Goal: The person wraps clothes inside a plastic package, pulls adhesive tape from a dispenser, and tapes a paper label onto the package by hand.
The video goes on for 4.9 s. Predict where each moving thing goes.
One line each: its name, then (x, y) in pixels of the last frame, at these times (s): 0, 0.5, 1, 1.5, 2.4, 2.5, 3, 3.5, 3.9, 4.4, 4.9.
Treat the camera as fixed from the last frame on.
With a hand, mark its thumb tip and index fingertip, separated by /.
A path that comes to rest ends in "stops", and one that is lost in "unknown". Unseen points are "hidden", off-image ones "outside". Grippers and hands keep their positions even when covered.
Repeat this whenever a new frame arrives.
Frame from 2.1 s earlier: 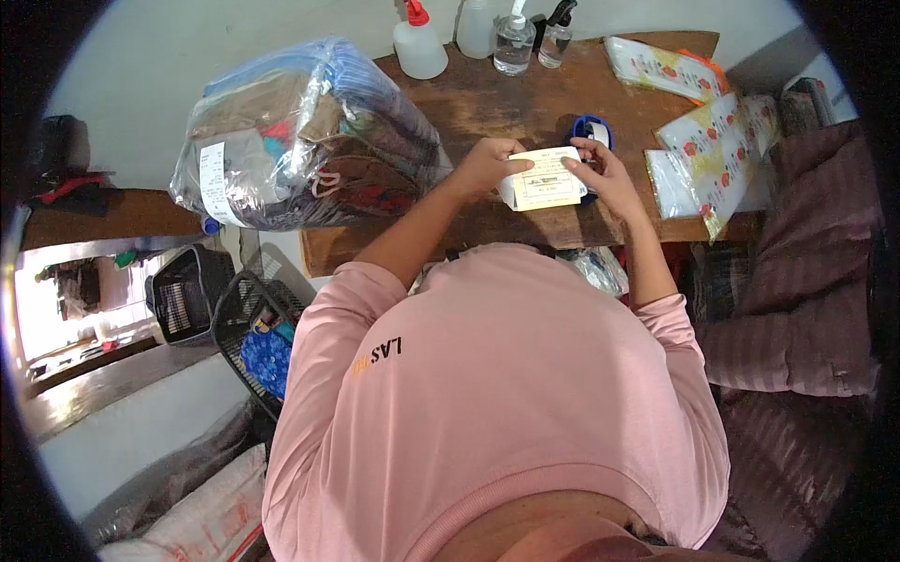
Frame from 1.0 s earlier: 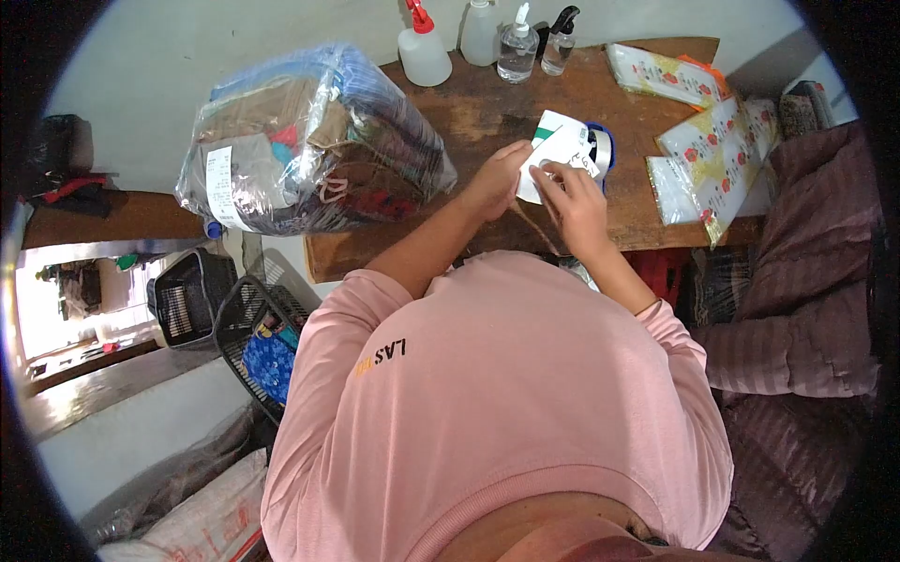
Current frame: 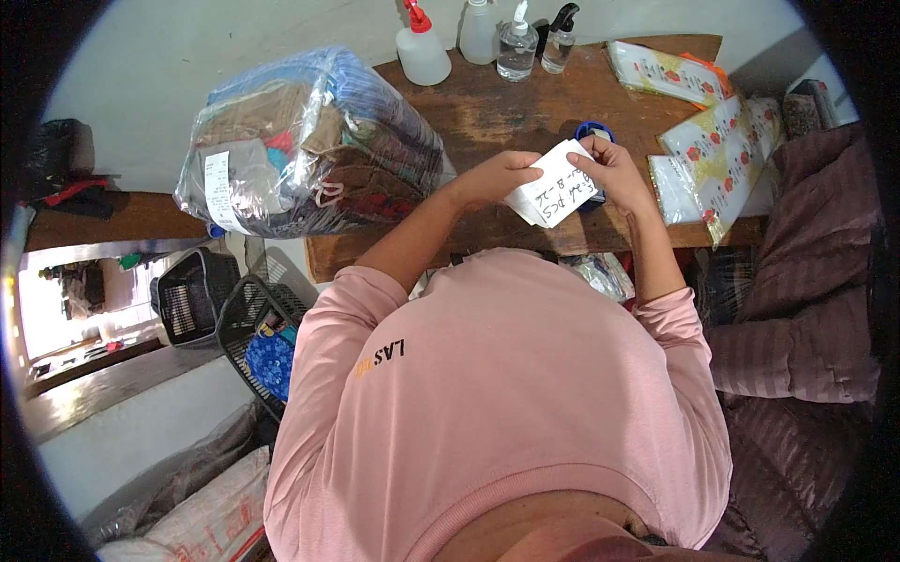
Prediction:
bunch of paper slips with handwritten label: (553, 184) (539, 156) (551, 169) (544, 191) (527, 178) (530, 179) (533, 185) (541, 188) (545, 201) (541, 220) (544, 222)
left hand: (544, 175)/(553, 175) (525, 145)/(530, 145) (523, 152)/(530, 153) (537, 156)/(548, 172) (514, 166)/(513, 163) (517, 166)/(517, 165) (523, 174)/(522, 170) (530, 173)/(531, 169) (539, 186)/(540, 181) (549, 198)/(551, 193) (551, 202)/(556, 197)
right hand: (571, 158)/(567, 152) (558, 169)/(566, 173) (593, 157)/(580, 147) (553, 164)/(553, 153) (601, 186)/(600, 195) (598, 188)/(598, 193) (602, 195)/(604, 200) (596, 218)/(601, 227) (590, 201)/(592, 198) (557, 196)/(570, 154) (559, 198)/(566, 160)

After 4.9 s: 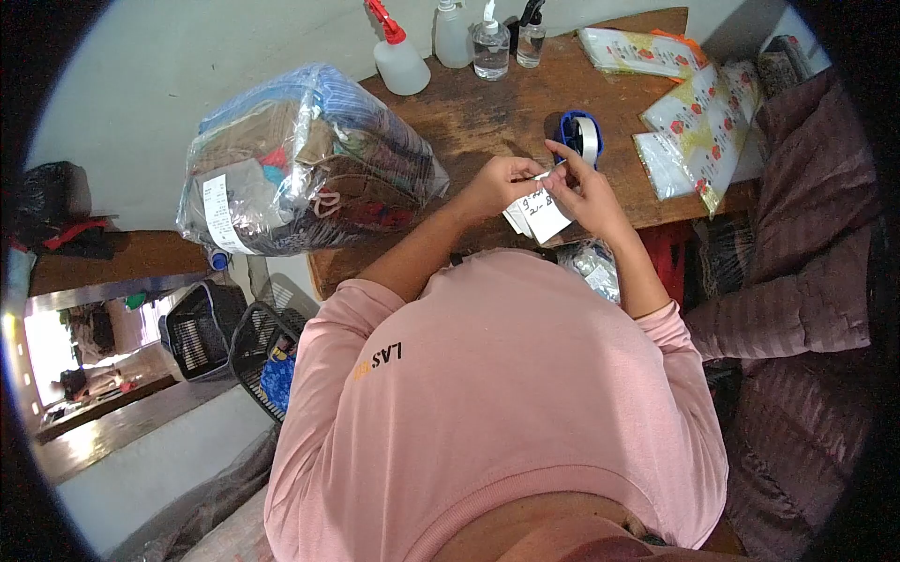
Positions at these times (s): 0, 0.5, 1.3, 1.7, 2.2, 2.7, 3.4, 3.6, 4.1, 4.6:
bunch of paper slips with handwritten label: (539, 209) (537, 210) (541, 202) (540, 182) (543, 172) (519, 152) (519, 129) (523, 129) (521, 116) (214, 164)
left hand: (543, 189)/(547, 184) (540, 194)/(549, 182) (541, 180)/(544, 181) (524, 167)/(526, 169) (525, 160)/(526, 159) (498, 141)/(501, 139) (496, 121)/(495, 120) (499, 120)/(500, 118) (485, 117)/(490, 111) (197, 207)/(205, 184)
right hand: (550, 184)/(551, 145) (550, 187)/(552, 148) (550, 179)/(560, 137) (604, 168)/(611, 165) (594, 170)/(601, 171) (595, 200)/(598, 202) (617, 196)/(613, 210) (603, 169)/(593, 181) (547, 136)/(544, 151) (236, 145)/(279, 128)

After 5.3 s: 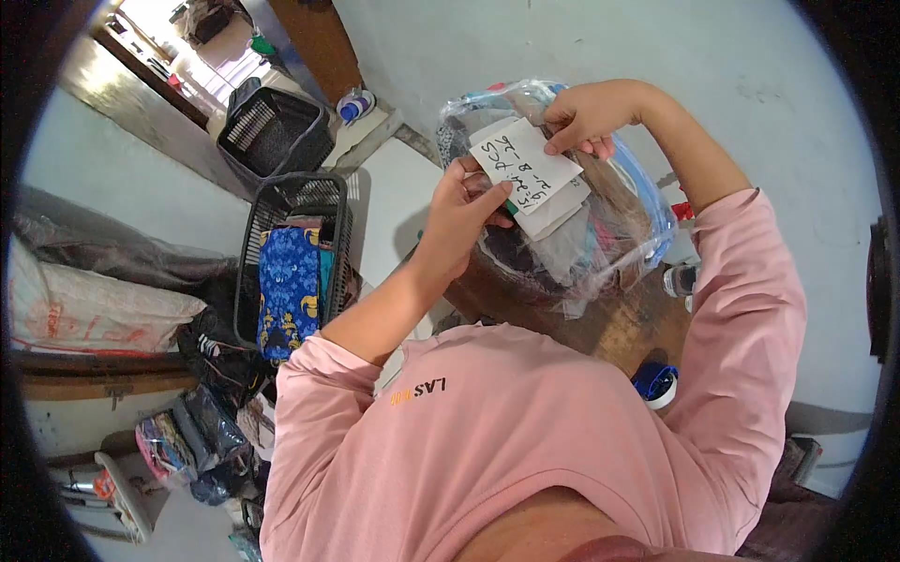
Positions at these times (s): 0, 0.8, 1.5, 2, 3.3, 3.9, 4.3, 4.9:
bunch of paper slips with handwritten label: (529, 173) (529, 167) (530, 142) (554, 128) (558, 147) (557, 149) (557, 148) (566, 160)
left hand: (508, 183)/(499, 164) (484, 170)/(482, 172) (493, 133)/(493, 132) (509, 128)/(510, 127) (519, 163)/(503, 144) (520, 170)/(524, 153) (515, 186)/(529, 158) (536, 176)/(550, 114)
right hand: (552, 151)/(576, 148) (552, 148)/(586, 141) (564, 131)/(602, 122) (585, 112)/(624, 99) (578, 138)/(608, 124) (588, 110)/(604, 109) (600, 162)/(583, 118) (625, 185)/(637, 105)

